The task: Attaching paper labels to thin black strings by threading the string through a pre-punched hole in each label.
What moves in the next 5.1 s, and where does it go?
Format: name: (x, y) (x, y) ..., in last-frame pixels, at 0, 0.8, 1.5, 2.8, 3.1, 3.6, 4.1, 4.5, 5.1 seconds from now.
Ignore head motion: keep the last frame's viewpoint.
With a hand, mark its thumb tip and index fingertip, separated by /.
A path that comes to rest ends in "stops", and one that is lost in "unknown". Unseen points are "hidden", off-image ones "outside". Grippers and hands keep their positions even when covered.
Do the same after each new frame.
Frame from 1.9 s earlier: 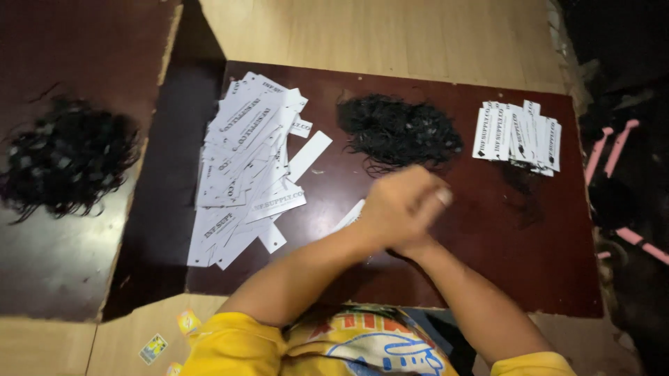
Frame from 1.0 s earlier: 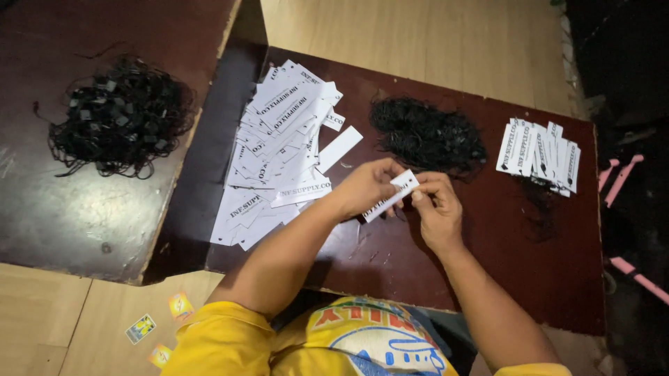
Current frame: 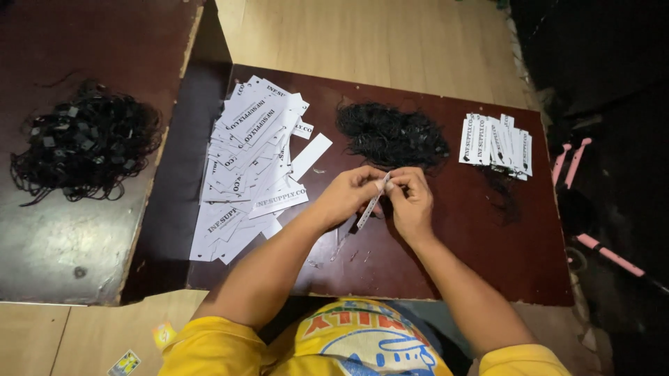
white paper label: (372, 203) (376, 211) (376, 208) (390, 171) (401, 160) (420, 151) (427, 145) (447, 140) (500, 124)
thin black string: hidden hidden hidden (385, 200) (381, 172) (391, 174) (396, 173) (415, 171) (489, 165)
left hand: (382, 186)/(389, 179) (377, 185)/(378, 184) (374, 182)/(373, 184) (360, 166)/(360, 169) (345, 151)/(343, 156) (370, 177)/(369, 171) (367, 184)/(362, 182) (368, 182)/(361, 181) (387, 209)/(385, 206)
right hand: (389, 183)/(392, 185) (388, 188)/(381, 186) (383, 188)/(383, 190) (394, 185)/(395, 188) (399, 181)/(400, 184) (413, 173)/(414, 177) (421, 168)/(422, 169) (438, 163)/(436, 163) (497, 159)/(503, 150)

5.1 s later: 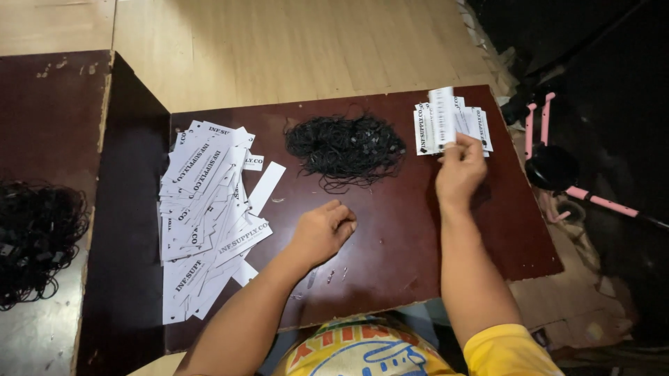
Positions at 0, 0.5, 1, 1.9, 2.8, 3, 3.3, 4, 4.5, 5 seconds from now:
white paper label: (443, 116) (450, 128) stops
thin black string: (444, 157) (453, 165) (463, 174) (463, 174) (463, 174) hidden hidden hidden hidden hidden
thin black string: hidden hidden hidden (355, 190) (364, 186) stops
left hand: (355, 225)/(352, 223) (349, 219)/(348, 216) (342, 210)/(341, 206) (342, 209)/(339, 205) (347, 214)/(348, 204) (353, 224)/(355, 206) (348, 218)/(344, 196) (355, 227)/(350, 198) stops
right hand: (453, 148)/(457, 138) (455, 147)/(466, 137) (394, 176)/(387, 172) (375, 207)/(373, 202) (386, 197)/(386, 186) (387, 196)/(388, 191) (388, 195)/(389, 190) (391, 194)/(394, 193) (393, 195)/(396, 193) (395, 193)/(400, 195)

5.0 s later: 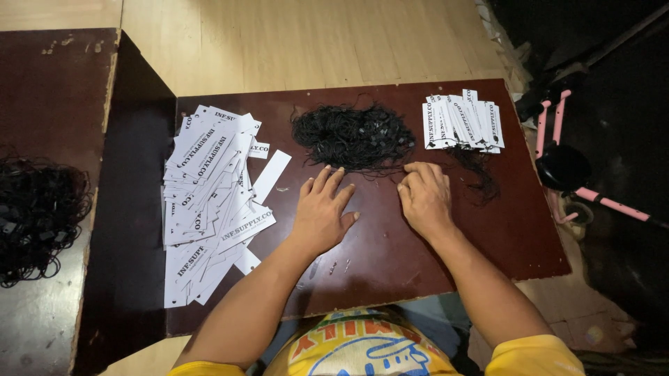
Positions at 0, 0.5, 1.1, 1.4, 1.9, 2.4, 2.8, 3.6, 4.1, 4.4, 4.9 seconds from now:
thin black string: (373, 176) (375, 183) (385, 189) (390, 190) (386, 191) (389, 188) (389, 187) (375, 188) (385, 199) (379, 187) (368, 204)
left hand: (357, 217)/(353, 188) (361, 220)/(359, 192) (374, 224)/(378, 197) (374, 225)/(376, 197) (372, 228)/(374, 199) (371, 228)/(373, 201) (370, 228)/(371, 197) (354, 214)/(349, 197) (374, 229)/(378, 208) (357, 205)/(364, 188) (351, 193)/(353, 178)
right hand: (401, 185)/(405, 187) (394, 190)/(397, 194) (402, 192)/(397, 190) (415, 183)/(409, 176) (401, 185)/(412, 172) (415, 185)/(415, 173) (419, 186)/(414, 174) (405, 184)/(408, 184) (389, 196)/(395, 198) (401, 183)/(396, 180) (396, 186)/(391, 186)

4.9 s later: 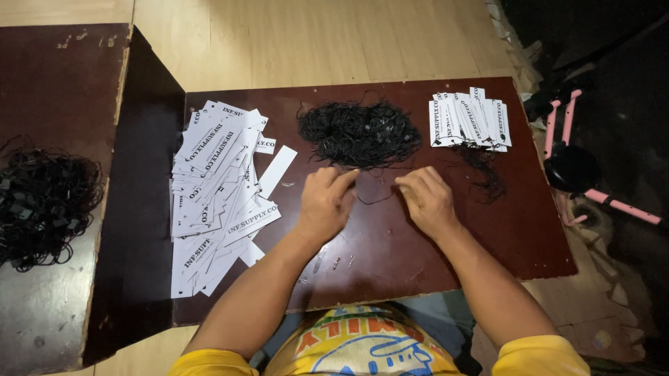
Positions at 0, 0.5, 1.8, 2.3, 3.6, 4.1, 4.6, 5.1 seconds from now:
thin black string: (373, 201) (381, 204) (359, 182) (352, 180) (346, 181) (346, 182) (348, 185) (349, 200)
left hand: (356, 190)/(359, 174) (380, 213)/(379, 204) (331, 171)/(325, 171) (310, 159)/(305, 161) (299, 152)/(297, 163) (300, 154)/(300, 162) (313, 162)/(311, 167) (352, 191)/(344, 191)
right hand: (401, 184)/(396, 183) (386, 192)/(385, 192) (392, 194)/(390, 193) (393, 193)/(391, 192) (395, 190)/(393, 189) (394, 193)/(392, 193) (386, 200)/(388, 189) (351, 202)/(351, 188)

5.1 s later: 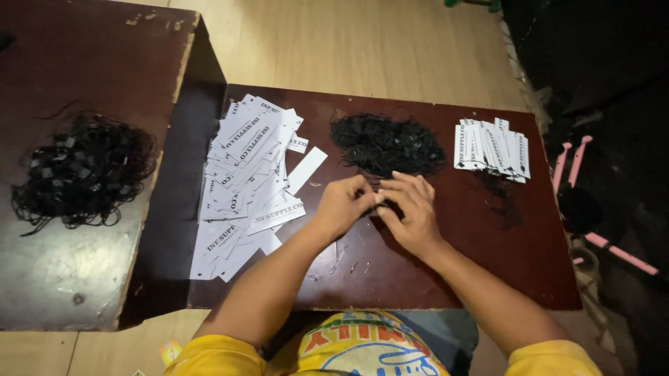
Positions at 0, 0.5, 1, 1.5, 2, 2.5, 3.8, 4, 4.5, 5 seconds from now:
white paper label: hidden hidden hidden hidden hidden hidden hidden hidden (279, 135) (316, 153)
thin black string: (375, 206) (369, 202) (366, 197) stops
left hand: (379, 198)/(371, 197) (375, 195)/(366, 201) (354, 175)/(339, 176) (308, 178)/(290, 165) (309, 179)/(292, 165) (293, 153)/(278, 138) (269, 156)/(254, 150) (272, 153)/(261, 151) (270, 147)/(267, 151) (306, 161)/(307, 146)
right hand: (378, 208)/(380, 195) (369, 198)/(370, 199) stops

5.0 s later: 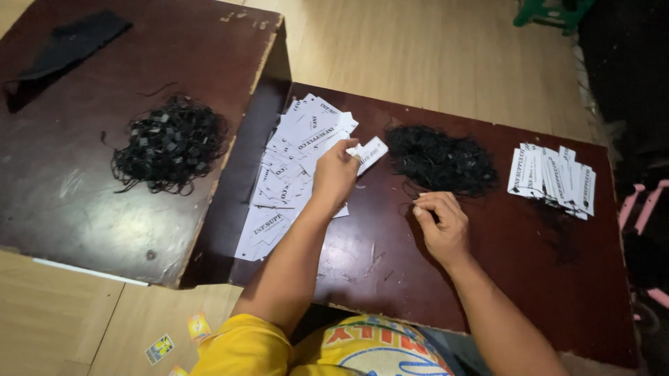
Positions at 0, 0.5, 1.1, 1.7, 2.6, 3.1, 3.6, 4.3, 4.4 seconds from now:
white paper label: (367, 157) (399, 181) (410, 207) (408, 208) (411, 216) (406, 222) (403, 223) (408, 227) (409, 227)
thin black string: (407, 208) (409, 205) (419, 216) (428, 210) (426, 208) (419, 210) stops
left hand: (357, 163)/(360, 148) (389, 189)/(395, 163) (408, 216)/(420, 185) (411, 198)/(424, 189) (419, 214)/(430, 194) (417, 203)/(421, 202) (418, 202)/(419, 202) stops
right hand: (417, 205)/(418, 208) (419, 203)/(421, 205) (430, 197)/(432, 201) (433, 197)/(434, 199) (435, 197)/(434, 203) (424, 203)/(425, 209) stops

